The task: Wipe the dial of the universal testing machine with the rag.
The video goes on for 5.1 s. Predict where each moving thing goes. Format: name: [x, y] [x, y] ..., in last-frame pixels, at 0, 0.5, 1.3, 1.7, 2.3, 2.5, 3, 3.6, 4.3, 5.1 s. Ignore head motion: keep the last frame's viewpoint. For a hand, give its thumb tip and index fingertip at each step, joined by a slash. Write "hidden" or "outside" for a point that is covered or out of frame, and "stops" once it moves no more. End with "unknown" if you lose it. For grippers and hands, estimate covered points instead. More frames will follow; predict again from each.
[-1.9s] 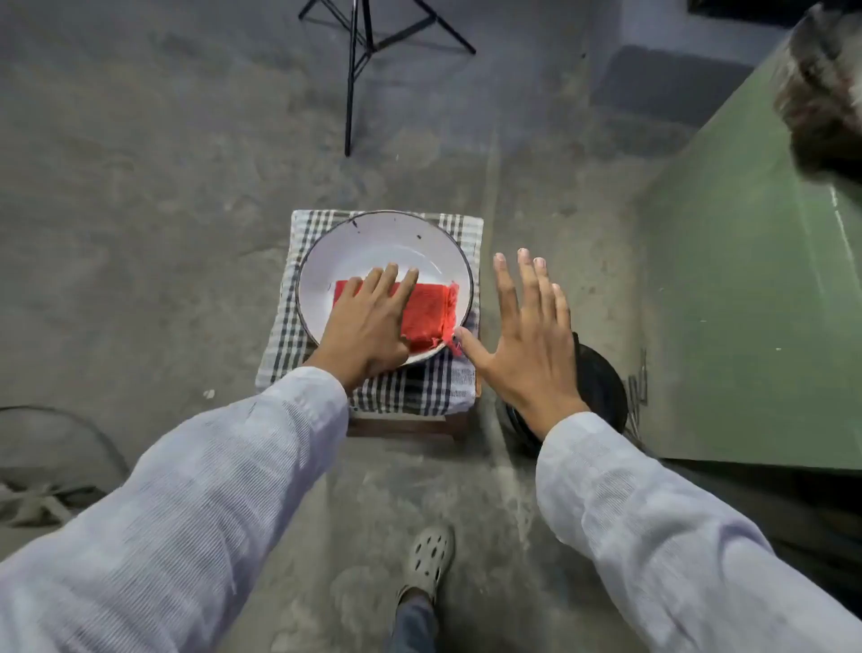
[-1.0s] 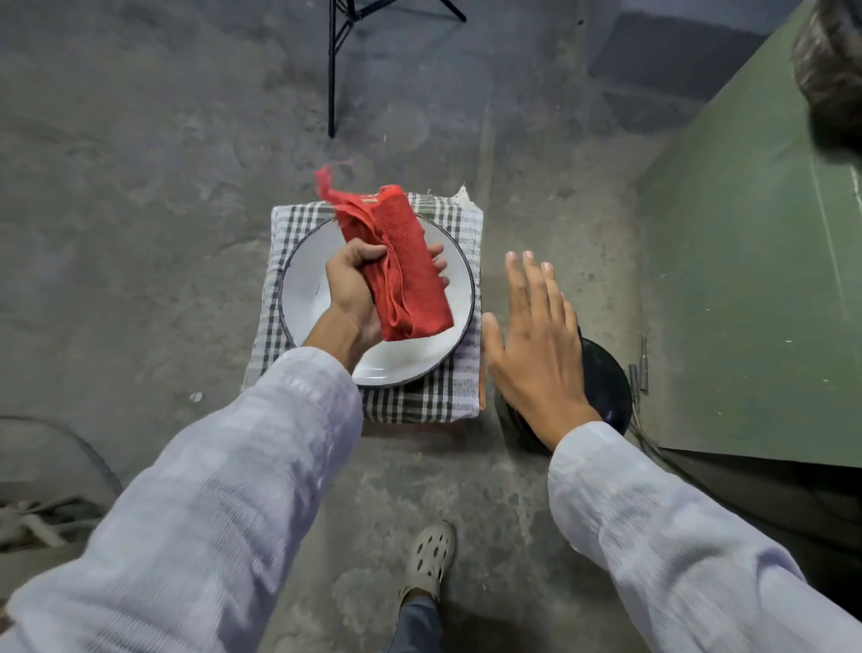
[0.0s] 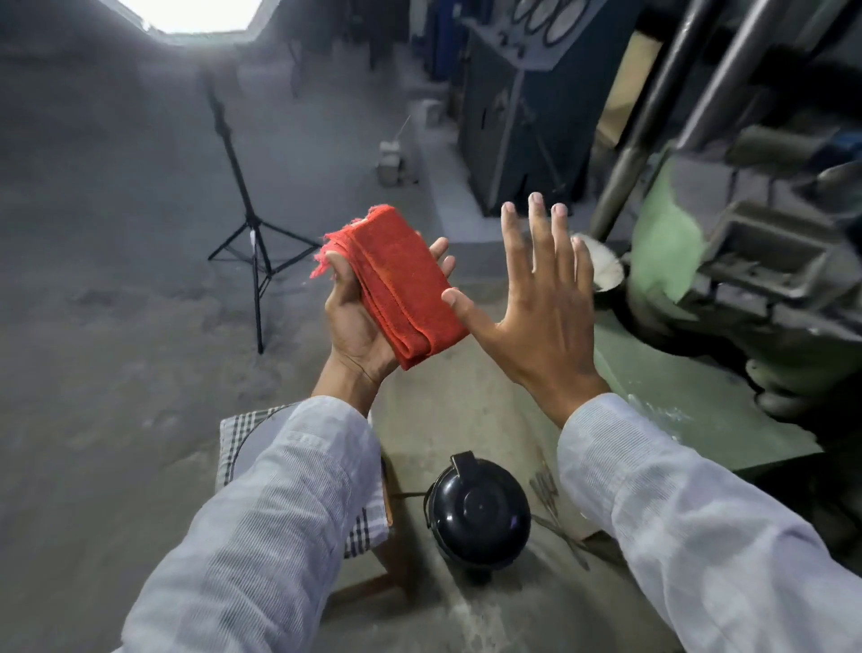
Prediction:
red rag: [400, 285] outside hidden hidden hidden hidden hidden hidden hidden hidden
left hand: [354, 246]/[438, 243] outside unknown

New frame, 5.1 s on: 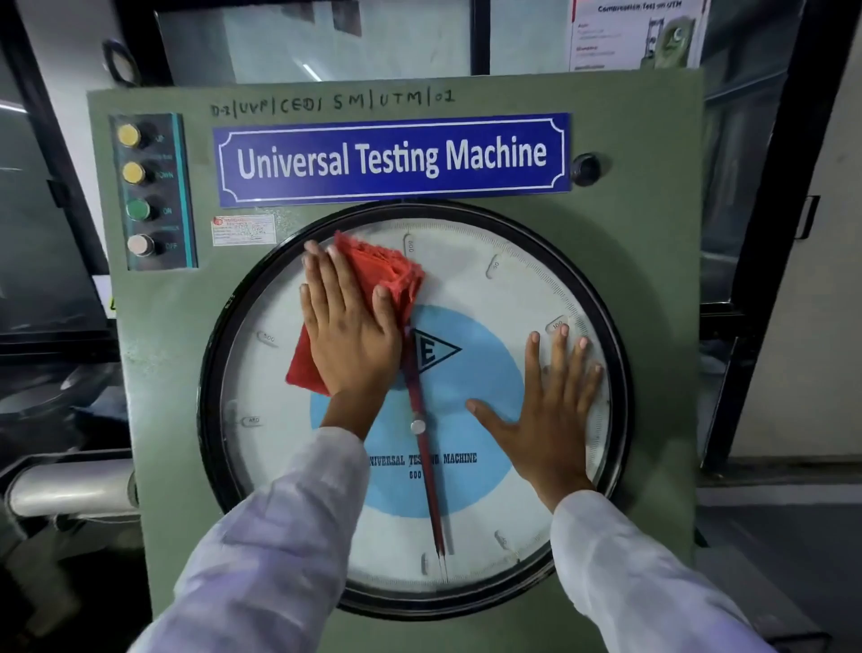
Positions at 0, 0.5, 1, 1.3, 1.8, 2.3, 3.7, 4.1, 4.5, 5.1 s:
red rag: [353, 315] [360, 313] [368, 302] [376, 323] [343, 332] [358, 292] [285, 279] [506, 267] [311, 269] [252, 289]
left hand: [371, 288]/[321, 255] [402, 291]/[364, 247] [384, 271]/[332, 245] [403, 307]/[372, 259] [366, 307]/[327, 267] [382, 263]/[345, 216] [319, 241]/[272, 204] [542, 269]/[545, 215] [374, 275]/[316, 210] [233, 319]/[275, 223]
right hand: [474, 395]/[544, 336] [472, 392]/[543, 335] [471, 392]/[546, 337] [474, 393]/[547, 337] [472, 392]/[546, 336] [472, 392]/[546, 336] [475, 392]/[546, 338] [476, 393]/[547, 341] [477, 394]/[548, 339] [459, 383]/[521, 341]

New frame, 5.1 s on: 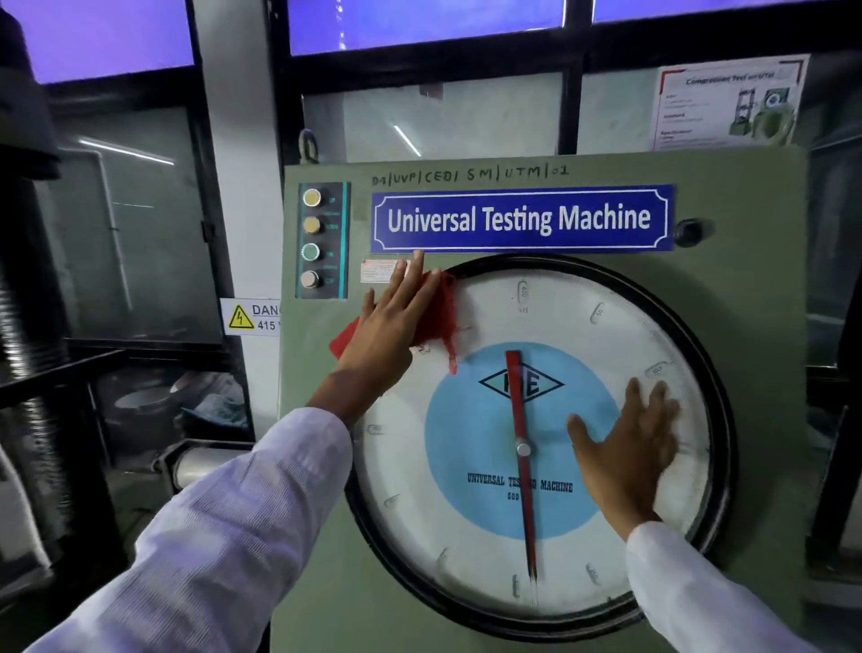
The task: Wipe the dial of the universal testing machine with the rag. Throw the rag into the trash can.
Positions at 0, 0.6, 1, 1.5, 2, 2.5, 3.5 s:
red rag: [401, 319] outside hidden hidden hidden hidden outside
left hand: [382, 342]/[427, 269] outside unknown
right hand: [562, 414]/[622, 382] [153, 542]/[195, 414] outside unknown

